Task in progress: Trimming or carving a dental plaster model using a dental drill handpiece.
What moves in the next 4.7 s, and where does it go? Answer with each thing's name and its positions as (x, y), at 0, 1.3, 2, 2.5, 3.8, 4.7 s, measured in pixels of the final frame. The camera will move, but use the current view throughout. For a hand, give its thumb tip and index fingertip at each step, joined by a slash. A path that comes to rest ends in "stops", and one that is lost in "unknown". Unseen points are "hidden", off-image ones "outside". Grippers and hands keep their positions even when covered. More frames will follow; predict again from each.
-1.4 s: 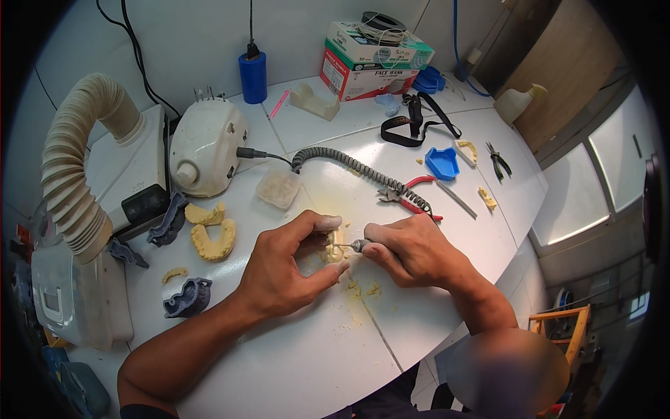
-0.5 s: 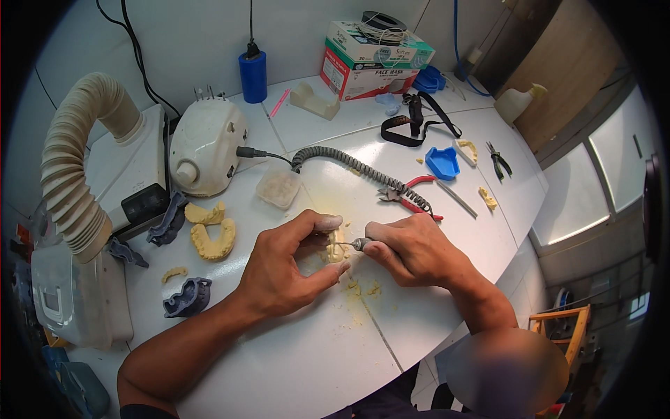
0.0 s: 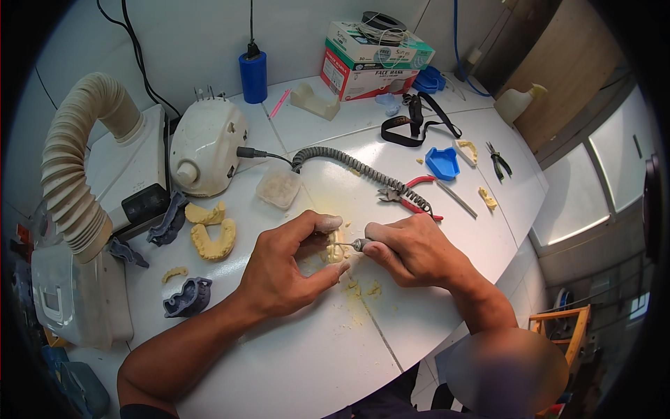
yellow dental plaster model: (334, 245) (329, 239) (332, 243) (335, 246) (325, 235) (315, 227)
dental drill handpiece with coiled cord: (375, 245) (394, 210) (396, 212) (396, 211) (419, 220) (419, 220)
left hand: (341, 268)/(336, 224) (337, 267)/(331, 214) (335, 288)/(354, 243) (339, 275)/(334, 226) (334, 260)/(327, 207) (323, 245)/(320, 199)
right hand: (363, 248)/(381, 247) (372, 215)/(377, 200) (367, 212)/(365, 187) (370, 210)/(370, 182) (397, 183)/(395, 186) (437, 157)/(436, 151)

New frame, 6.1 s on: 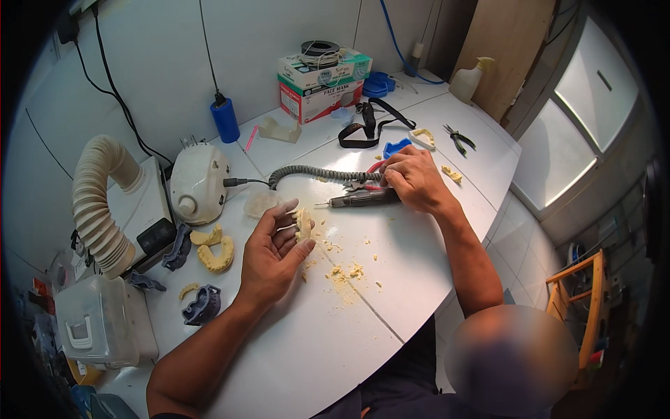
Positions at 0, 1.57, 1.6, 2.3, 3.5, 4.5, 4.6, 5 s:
yellow dental plaster model: (303, 225) (300, 228) (301, 227) (304, 237) (306, 241) stops
dental drill handpiece with coiled cord: (366, 198) (357, 201) (356, 197) (337, 214) (334, 218) stops
left hand: (312, 243)/(296, 202) (317, 246)/(295, 203) (316, 247)/(295, 203) (314, 256)/(304, 215) (317, 261)/(303, 217) (316, 263)/(304, 219) stops
right hand: (392, 177)/(385, 183) (361, 216)/(355, 199) (361, 214)/(354, 198) (334, 229)/(356, 220) (332, 231)/(354, 222) stops

